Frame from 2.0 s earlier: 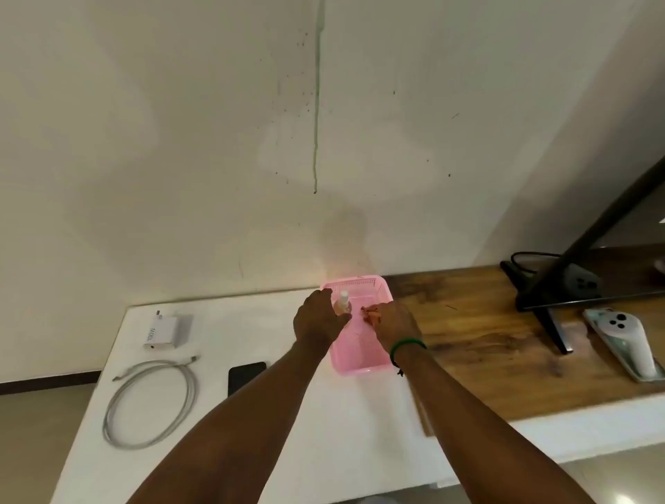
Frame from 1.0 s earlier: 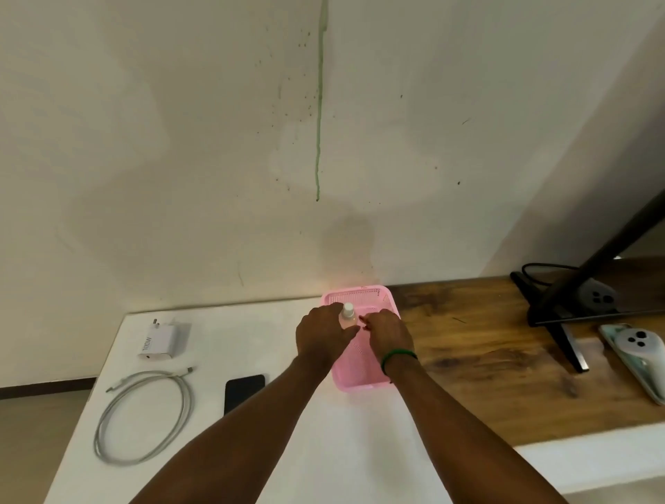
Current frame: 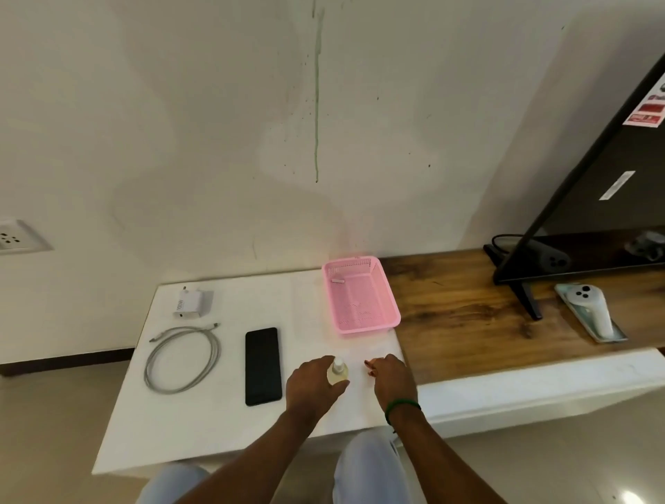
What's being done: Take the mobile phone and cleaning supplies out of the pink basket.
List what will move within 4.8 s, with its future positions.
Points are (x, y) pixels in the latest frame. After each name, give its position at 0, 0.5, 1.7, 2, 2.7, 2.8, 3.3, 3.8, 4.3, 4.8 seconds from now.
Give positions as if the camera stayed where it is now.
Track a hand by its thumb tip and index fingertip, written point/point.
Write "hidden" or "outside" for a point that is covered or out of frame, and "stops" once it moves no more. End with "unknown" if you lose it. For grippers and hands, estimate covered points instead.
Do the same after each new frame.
black smartphone: (263, 365) (263, 365) (263, 365) (263, 365) (269, 367) (271, 366) (267, 337) (257, 337) (262, 357) (264, 361)
left hand: (349, 377)/(337, 356) (347, 379)/(334, 359) (228, 367)/(233, 351) (225, 374)/(226, 360) (245, 364)/(249, 369) (246, 352)/(252, 363) (231, 323)/(253, 327) (207, 325)/(256, 324) (233, 347)/(271, 350) (239, 348)/(272, 352)
right hand: (377, 365)/(368, 355) (373, 367)/(371, 364) (269, 329)/(276, 316) (263, 363)/(273, 356) (269, 369)/(272, 370) (266, 367)/(274, 364) (267, 333)/(268, 332) (259, 335)/(245, 332) (268, 369)/(268, 377) (268, 368)/(262, 368)

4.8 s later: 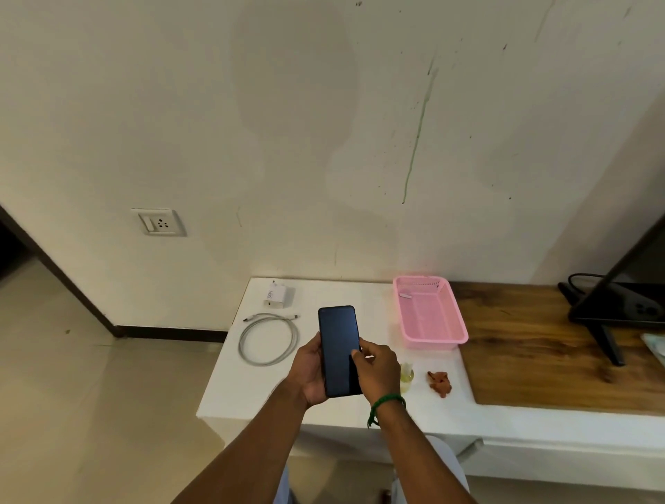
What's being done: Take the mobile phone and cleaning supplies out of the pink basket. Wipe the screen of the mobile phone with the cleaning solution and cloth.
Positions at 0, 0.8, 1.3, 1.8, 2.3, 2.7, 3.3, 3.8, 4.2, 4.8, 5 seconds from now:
black smartphone: (340, 351) (348, 346) (351, 347) (351, 346) (353, 343) (351, 340) (347, 337) (349, 336) (354, 331) stops
small clear spray bottle: (406, 375) (406, 375) (406, 375) (401, 372) (407, 370) (412, 368) (404, 378) (399, 338) (396, 323) stops
left hand: (329, 331)/(354, 340) (335, 326)/(361, 334) (339, 325)/(364, 335) (337, 326)/(363, 334) (339, 322)/(364, 331) (337, 320)/(363, 329) (334, 316)/(361, 325) (335, 314)/(364, 323) (339, 307)/(370, 315) stops
right hand: (355, 349)/(349, 350) (397, 345)/(409, 334) (404, 363)/(409, 357) (400, 362)/(401, 356) (394, 358)/(411, 349) (393, 378)/(408, 364) (390, 371)/(414, 359) (387, 320)/(403, 303) (386, 308)/(402, 284) (374, 320)/(405, 288) (374, 317)/(405, 284)

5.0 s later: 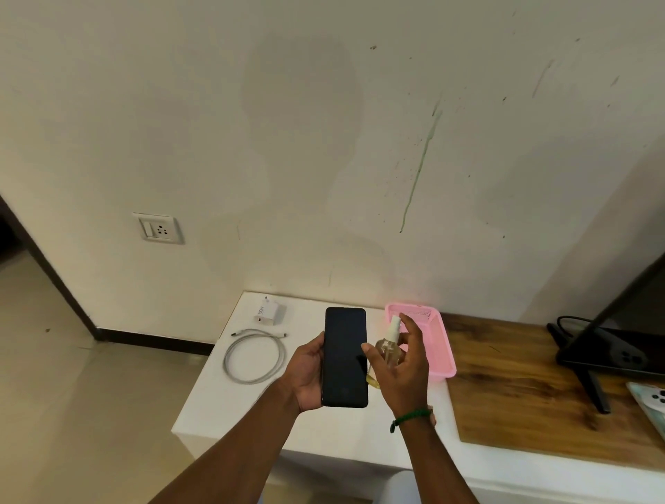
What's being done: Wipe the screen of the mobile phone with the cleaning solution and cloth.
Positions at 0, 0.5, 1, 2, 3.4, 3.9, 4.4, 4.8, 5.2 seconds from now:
black smartphone: (345, 356) (342, 351) (339, 350) (340, 346) (336, 335) (337, 338) (337, 344) stops
small clear spray bottle: (386, 353) (378, 343) (357, 349) (375, 340) (367, 369) (365, 347) (367, 337) (366, 327) (366, 338)
left hand: (333, 330)/(361, 343) (332, 325)/(361, 336) (325, 325)/(351, 342) (326, 321)/(357, 335) (321, 312)/(353, 321) (322, 314)/(353, 325) (327, 319)/(354, 331) stops
right hand: (364, 343)/(398, 312) (353, 337)/(374, 301) (347, 360)/(352, 315) (362, 348)/(369, 309) (350, 372)/(362, 335) (354, 350)/(362, 311) (358, 342)/(362, 306) (359, 333)/(361, 293) (357, 343)/(363, 305)

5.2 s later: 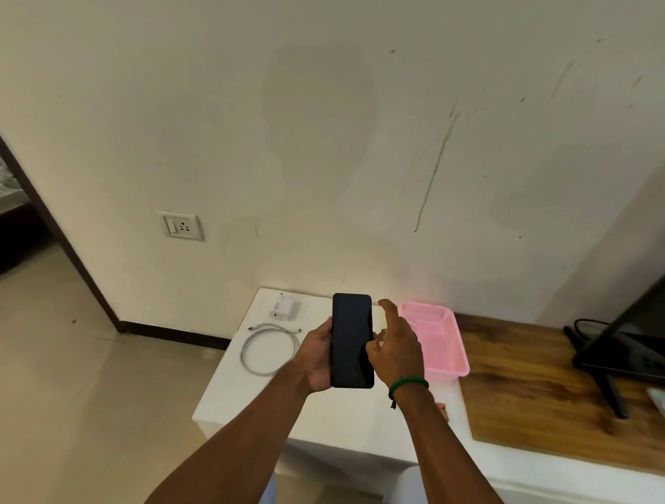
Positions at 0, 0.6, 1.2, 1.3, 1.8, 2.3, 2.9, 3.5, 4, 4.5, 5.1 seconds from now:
black smartphone: (352, 340) (344, 339) (339, 351) (339, 352) (341, 351) (345, 348) (348, 348) (358, 363) (354, 373) (350, 376) (355, 360)
small clear spray bottle: (381, 334) (426, 361) (414, 402) stops
small orange cloth: (443, 412) (443, 412) (443, 412) (443, 412) (443, 412) (435, 412) (443, 405) (398, 304) (346, 308) hidden hidden
left hand: (340, 315)/(367, 328) (332, 319)/(359, 326) (328, 331)/(351, 338) (328, 331)/(352, 338) (331, 330)/(354, 337) (333, 328)/(358, 333) (336, 327)/(360, 336) (347, 335)/(376, 348) (349, 336)/(378, 351) (349, 334)/(378, 348) (344, 332)/(373, 345)
right hand: (372, 338)/(378, 301) (403, 365)/(436, 332) (396, 412)/(417, 386) (397, 412)/(417, 385) (395, 417)/(423, 384) (439, 404)/(448, 404) (441, 403)/(438, 402) (400, 302)/(394, 291) (350, 308)/(347, 309) (350, 332)/(341, 326) (373, 315)/(365, 317)

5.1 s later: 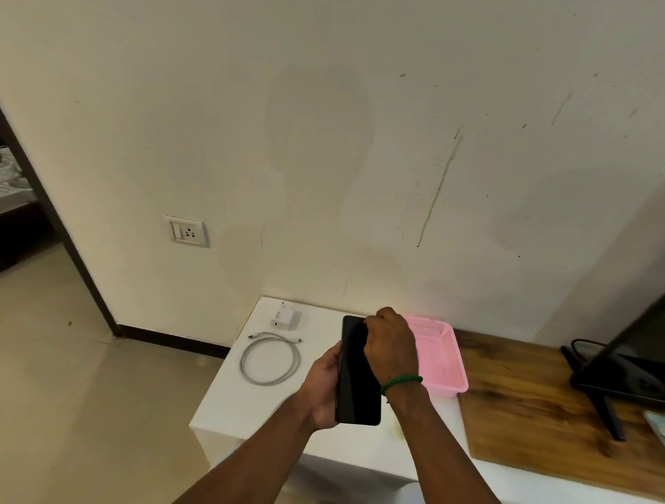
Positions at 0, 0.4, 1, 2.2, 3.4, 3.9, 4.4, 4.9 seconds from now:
black smartphone: (357, 371) (361, 370) (350, 387) (347, 387) (344, 387) (358, 362) (352, 363) (350, 372)
right hand: (376, 327)/(369, 328) (383, 325)/(377, 329) (352, 345)/(347, 343) (349, 340)/(346, 344) (346, 351)/(345, 350) (380, 319)/(376, 328) (367, 326)/(365, 334) (345, 352)/(345, 356)

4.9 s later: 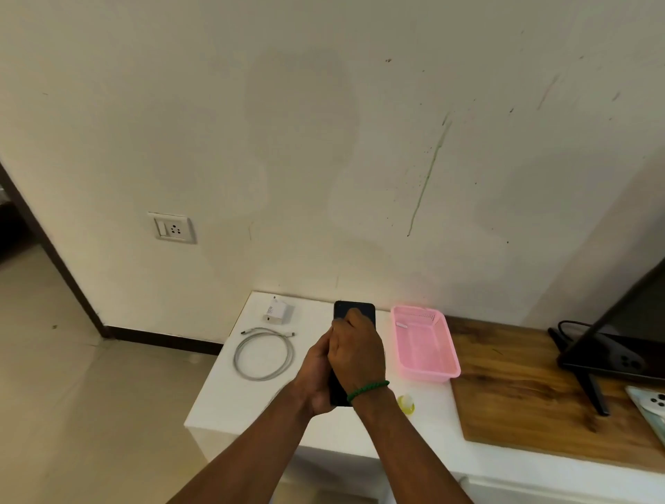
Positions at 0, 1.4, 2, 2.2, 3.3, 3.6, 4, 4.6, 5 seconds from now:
black smartphone: (344, 364) (346, 350) (347, 351) (348, 348) (354, 348) (356, 352) (354, 365) (352, 351) (351, 352)
right hand: (338, 344)/(338, 348) (356, 329)/(355, 336) (360, 328)/(359, 335) (342, 338)/(342, 343) (376, 322)/(374, 331) (380, 306)/(379, 319) (361, 314)/(360, 322) (344, 342)/(343, 348) (362, 323)/(361, 331)

